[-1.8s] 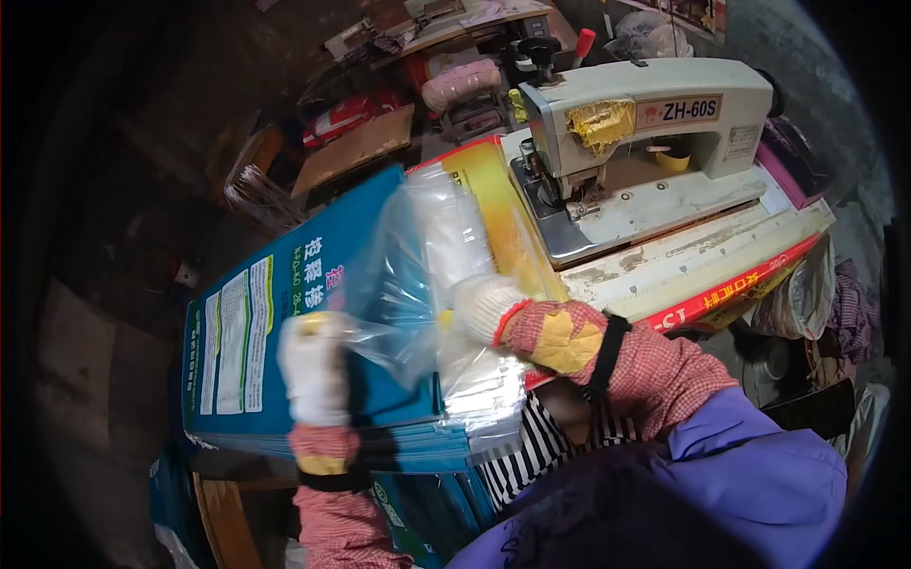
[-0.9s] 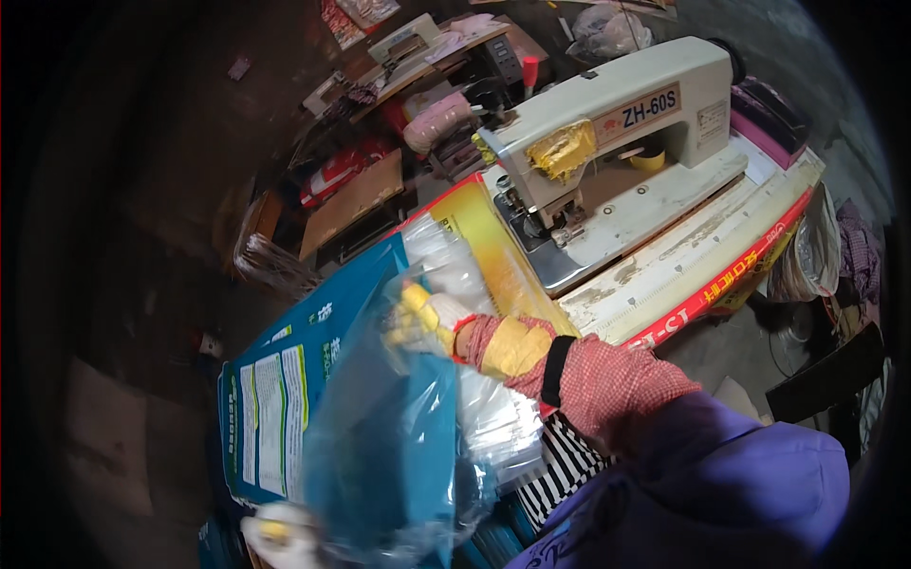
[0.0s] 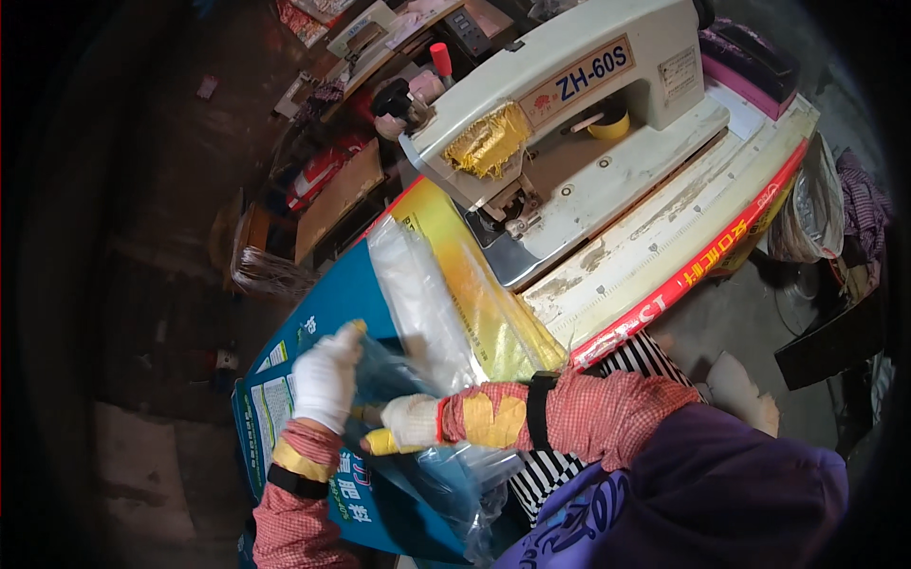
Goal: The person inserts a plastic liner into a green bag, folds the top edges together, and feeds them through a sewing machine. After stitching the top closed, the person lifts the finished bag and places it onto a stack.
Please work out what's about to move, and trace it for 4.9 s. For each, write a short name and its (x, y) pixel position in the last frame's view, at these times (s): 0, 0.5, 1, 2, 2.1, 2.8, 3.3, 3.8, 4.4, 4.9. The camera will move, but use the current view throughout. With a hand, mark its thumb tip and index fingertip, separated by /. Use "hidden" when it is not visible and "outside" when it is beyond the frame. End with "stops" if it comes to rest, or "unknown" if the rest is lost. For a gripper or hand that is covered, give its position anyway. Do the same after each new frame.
teal printed woven bag: (363, 477) (365, 399) (419, 406) (508, 393) (500, 401) (479, 374) (443, 328) (423, 279) (387, 305) (431, 313)
clear plastic liner: (434, 455) (397, 395) (490, 390) (521, 336) (521, 341) (537, 349) (510, 305) (500, 313) (438, 340) (532, 324)
left hand: (358, 357)/(360, 341) (271, 176)/(271, 170) (328, 162)/(327, 165) (446, 230)/(450, 220) (445, 229)/(453, 214) (458, 250)/(463, 245) (394, 162)/(386, 153) (556, 385)/(570, 375) (446, 501)/(397, 488) (573, 477)/(567, 481)
right hand: (360, 447)/(359, 415) (436, 492)/(435, 487) (543, 326)/(555, 281) (604, 384)/(598, 372) (612, 380)/(609, 368) (616, 401)/(632, 402) (517, 265)/(508, 255) (506, 266)/(499, 262) (494, 276)/(494, 272) (524, 305)/(530, 307)

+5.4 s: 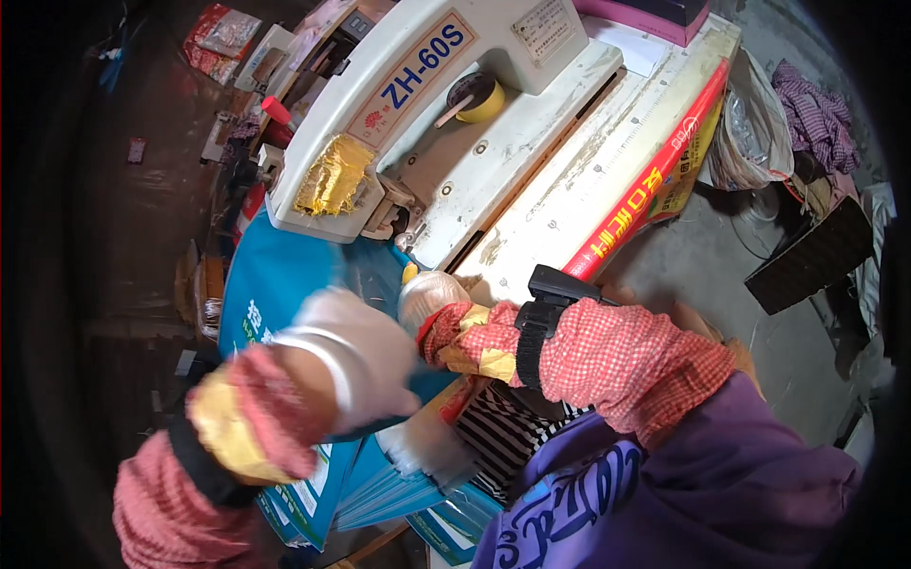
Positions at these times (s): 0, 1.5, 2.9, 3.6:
teal printed woven bag: (292, 284) (306, 341) (290, 329) (282, 331)
clear plastic liner: (370, 277) (363, 316) (367, 307) (354, 289)
left hand: (404, 414)/(348, 392) (454, 469)/(420, 461) (403, 369)/(395, 362) (466, 370)/(419, 366)
right hand: (412, 292)/(412, 302) (396, 277)/(403, 295) (449, 333)/(443, 297) (429, 309)/(442, 299)

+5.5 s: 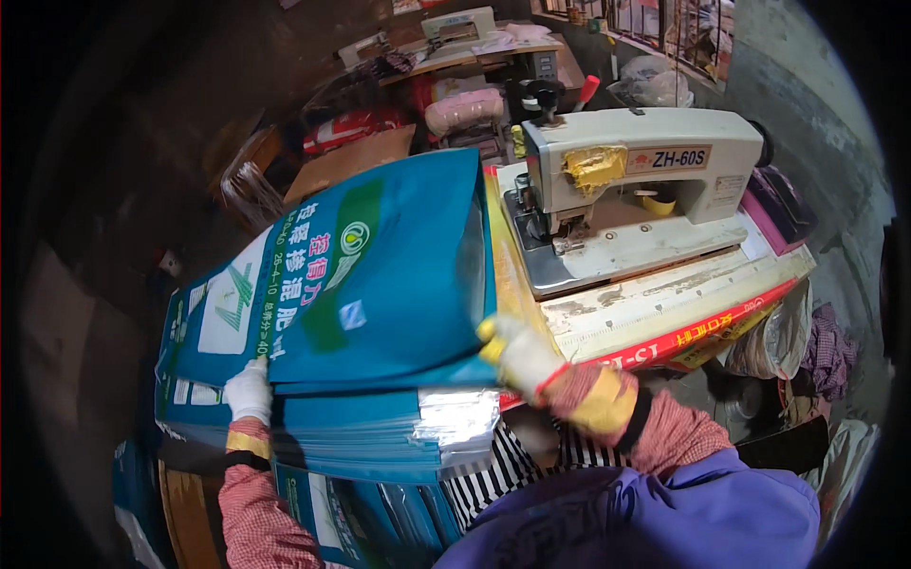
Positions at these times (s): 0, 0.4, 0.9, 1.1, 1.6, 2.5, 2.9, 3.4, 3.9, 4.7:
teal printed woven bag: (342, 277) (350, 351) (337, 370) (350, 394) (342, 401) (346, 553) (378, 539) (367, 523) (362, 522) (398, 530)
clear plastic liner: (455, 410) (455, 410) (455, 410) (455, 410) (455, 410) (455, 410) (455, 410) (455, 410) (455, 410) (445, 321)
left hand: (259, 378)/(262, 364) (248, 458)/(254, 457) (389, 516)/(395, 507) outside/(380, 564) (359, 568)/(361, 553) outside outside outside (371, 534)/(347, 529) (424, 436)/(427, 431)
right hand: (479, 358)/(477, 349) (487, 432)/(465, 410) (433, 386)/(413, 376) (425, 386)/(407, 376) (536, 420)/(520, 417) (400, 484)/(382, 477) (418, 458)/(415, 447) (400, 451)/(396, 440) (450, 494)/(447, 488) (452, 368)/(447, 390)

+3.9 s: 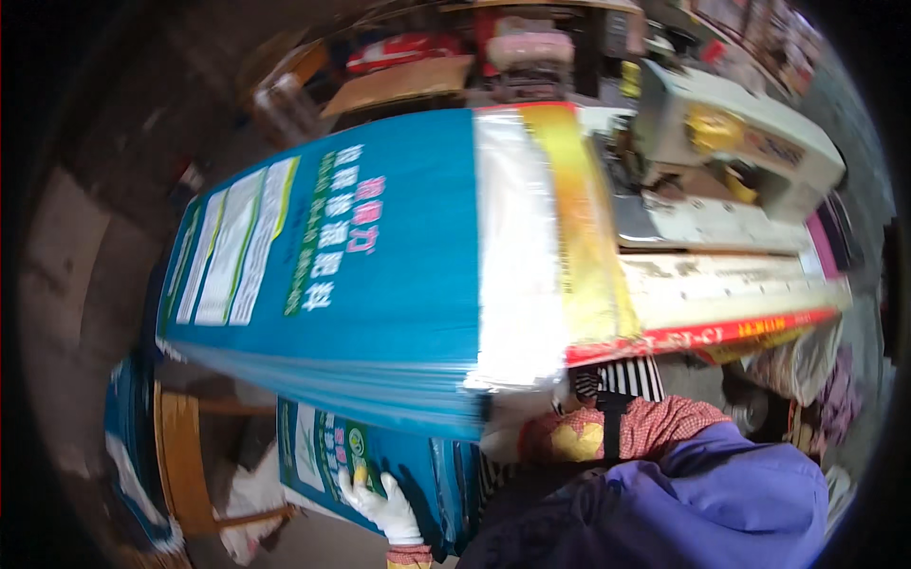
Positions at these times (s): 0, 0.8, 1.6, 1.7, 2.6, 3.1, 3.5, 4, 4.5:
teal printed woven bag: (377, 462) (415, 476) (415, 476) (415, 476) hidden hidden hidden hidden hidden
teal printed woven bag: (327, 242) (327, 242) (313, 242) (324, 242) (322, 298) (315, 352) (303, 342) (348, 259) (387, 283)
clear plastic liner: (515, 249) (529, 253) (440, 259) (422, 241) (529, 353) (489, 426) (470, 358) (477, 314) (527, 302)
left hand: (384, 477)/(359, 469) (490, 381)/(497, 376) (339, 289)/(335, 291) (294, 302)/(292, 309) (507, 546)/(497, 538) (555, 182)/(555, 177) (480, 164)/(498, 132) outside (598, 33)/(588, 34)
right hand: (481, 446)/(476, 437) (537, 307)/(520, 330) (513, 303)/(533, 306) (534, 291)/(552, 284) (504, 161)/(480, 175) (421, 319)/(427, 253) (469, 302)/(443, 261) (458, 448)/(454, 425) (643, 316)/(667, 291)

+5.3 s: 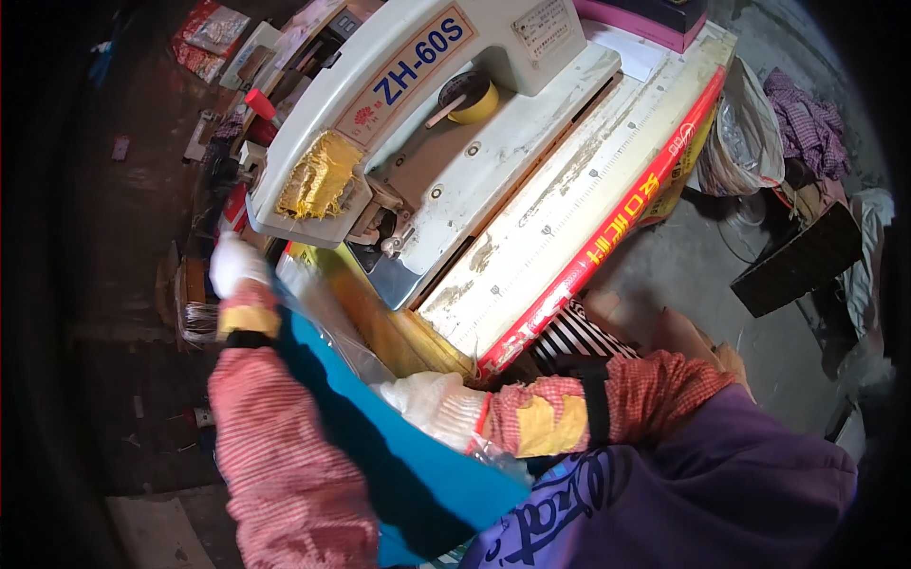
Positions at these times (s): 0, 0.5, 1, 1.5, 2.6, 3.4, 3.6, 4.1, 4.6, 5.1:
teal printed woven bag: (391, 448) (427, 426) (409, 410) (362, 367) (310, 333) (300, 378) (297, 371) (321, 386) (305, 353) (293, 318)
clear plastic liner: (356, 363) (424, 352) (428, 352) (392, 307) (355, 338) (398, 395) (383, 373) (443, 392) (390, 341) (357, 292)
left hand: (236, 240)/(240, 245) (333, 258)/(341, 237) (349, 279)/(352, 270) (269, 218)/(269, 202) (421, 402)/(376, 406) (463, 543)/(428, 535) (486, 495)/(448, 479) (529, 511)/(517, 499) (511, 468)/(450, 429) (492, 366)/(424, 348)
right hand: (395, 413)/(386, 401) (546, 351)/(534, 355) (558, 395)/(572, 391) (412, 293)/(424, 289) (399, 290)/(401, 285) (395, 319)/(390, 315) (414, 319)/(409, 319) (394, 323)/(396, 303) (429, 322)/(403, 276) (425, 330)/(400, 278)

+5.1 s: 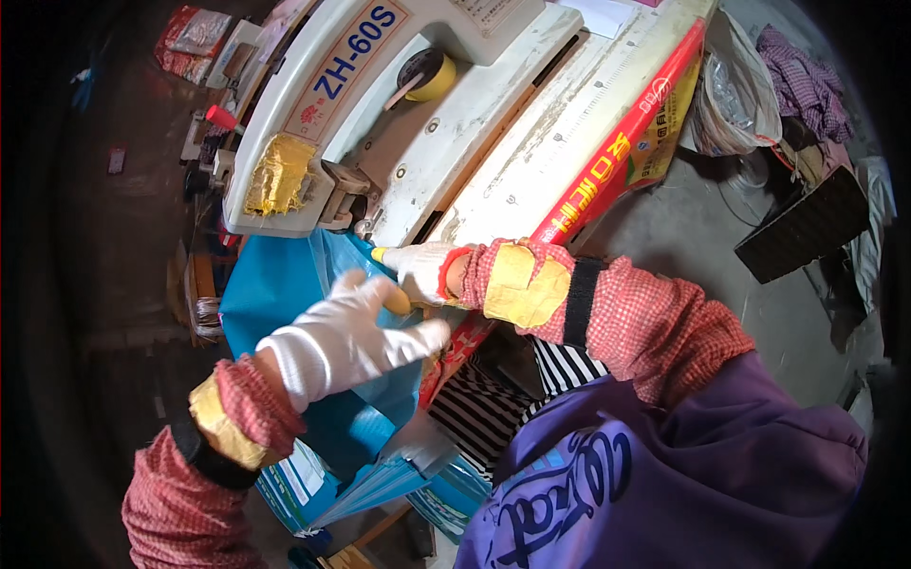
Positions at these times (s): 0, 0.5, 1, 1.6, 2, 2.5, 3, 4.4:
teal printed woven bag: (285, 299) (291, 339) (293, 328) (295, 346) (273, 310) (287, 356) (254, 306) (271, 318)
clear plastic liner: (342, 270) (355, 347) (364, 309) (358, 283) (341, 277) (335, 267) (317, 280) (326, 262)
left hand: (443, 335)/(391, 319) (418, 523)/(359, 504) (461, 459)/(453, 454) (418, 512)/(409, 508) (393, 427)/(355, 417) (445, 454)/(433, 452) (348, 429)/(317, 420) (445, 333)/(435, 330)
right hand: (406, 302)/(383, 254) (401, 306)/(377, 269) (399, 271)/(378, 260) (417, 273)/(396, 279) (384, 266)/(365, 279) (363, 265)/(353, 284) (376, 261)/(382, 281) (401, 309)/(405, 280)

